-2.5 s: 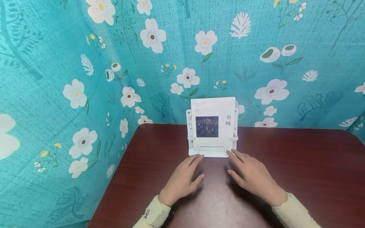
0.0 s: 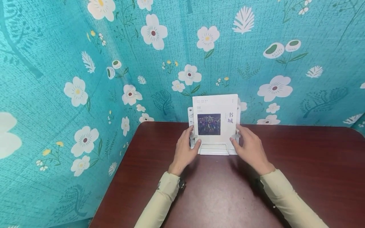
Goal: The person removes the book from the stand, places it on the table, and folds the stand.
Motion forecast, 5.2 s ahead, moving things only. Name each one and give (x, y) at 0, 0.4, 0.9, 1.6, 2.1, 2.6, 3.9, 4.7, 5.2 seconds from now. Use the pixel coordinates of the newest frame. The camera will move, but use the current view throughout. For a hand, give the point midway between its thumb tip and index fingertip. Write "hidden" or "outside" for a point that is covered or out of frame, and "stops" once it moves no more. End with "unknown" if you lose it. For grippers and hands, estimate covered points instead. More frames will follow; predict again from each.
white book with dark cover picture: (215, 121) (215, 121) (215, 121) (215, 121) (215, 122) (215, 122) (216, 117) (219, 113) (221, 115)
left hand: (200, 133) (200, 130) (200, 127) (198, 127) (199, 127) (199, 127) (199, 122) stops
right hand: (237, 132) (238, 127) (239, 125) (241, 123) (240, 124) (239, 124) (241, 119) (244, 114) (247, 117)

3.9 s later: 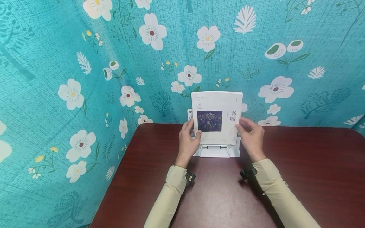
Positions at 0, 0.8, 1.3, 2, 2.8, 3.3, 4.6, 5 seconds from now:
white book with dark cover picture: (217, 118) (220, 115) (222, 117) (246, 127) (266, 139) (278, 146) (281, 162) (281, 164)
left hand: (199, 123) (199, 119) (199, 121) (222, 131) (242, 140) (254, 146) (259, 166) (257, 167)
right hand: (242, 121) (245, 115) (249, 119) (274, 129) (297, 140) (308, 146) (307, 160) (306, 162)

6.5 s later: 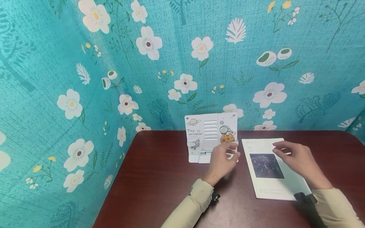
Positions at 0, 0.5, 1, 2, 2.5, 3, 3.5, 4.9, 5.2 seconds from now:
white folding book stand with cartoon print: (212, 137) (212, 137) (212, 137) (212, 137) (212, 138) (210, 141) (210, 144) (212, 150) (212, 150)
left hand: (241, 149) (216, 140) (196, 135) (192, 137) (191, 139) (190, 145) (192, 154) (219, 162) (220, 161)
right hand: (277, 149) (262, 144) (252, 139) (242, 136) (240, 137) (235, 140) (231, 141) (216, 160) (217, 158)

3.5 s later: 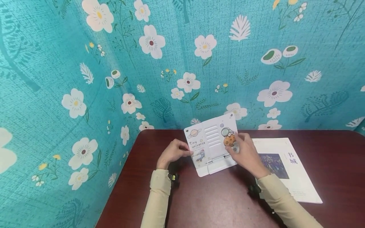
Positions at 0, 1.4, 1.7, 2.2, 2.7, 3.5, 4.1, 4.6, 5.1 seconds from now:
white folding book stand with cartoon print: (213, 144) (215, 150) (215, 150) (214, 149) (214, 150) (219, 150) (220, 151) (219, 150) (213, 150)
left hand: (195, 154) (222, 162) (223, 160) (211, 157) (214, 157) (215, 160) (213, 162) (216, 149) (204, 132)
right hand: (235, 141) (219, 160) (220, 158) (220, 159) (220, 157) (229, 150) (230, 150) (227, 152) (220, 156)

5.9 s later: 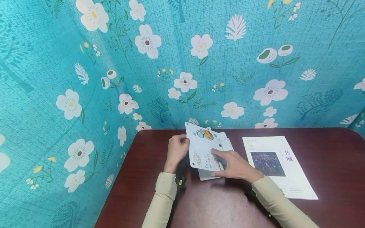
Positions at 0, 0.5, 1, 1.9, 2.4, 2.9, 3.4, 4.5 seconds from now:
left hand: (192, 138) (189, 143) (189, 146) (189, 148) stops
right hand: (214, 162) (213, 166) (212, 170) (215, 172) (215, 171) (216, 173) (216, 174) (215, 135)

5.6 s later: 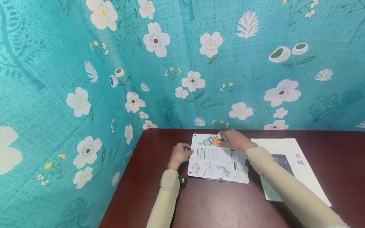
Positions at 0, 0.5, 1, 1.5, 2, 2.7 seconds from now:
right hand: (223, 138) (231, 146) (236, 155) (240, 159) (240, 159) (236, 161)

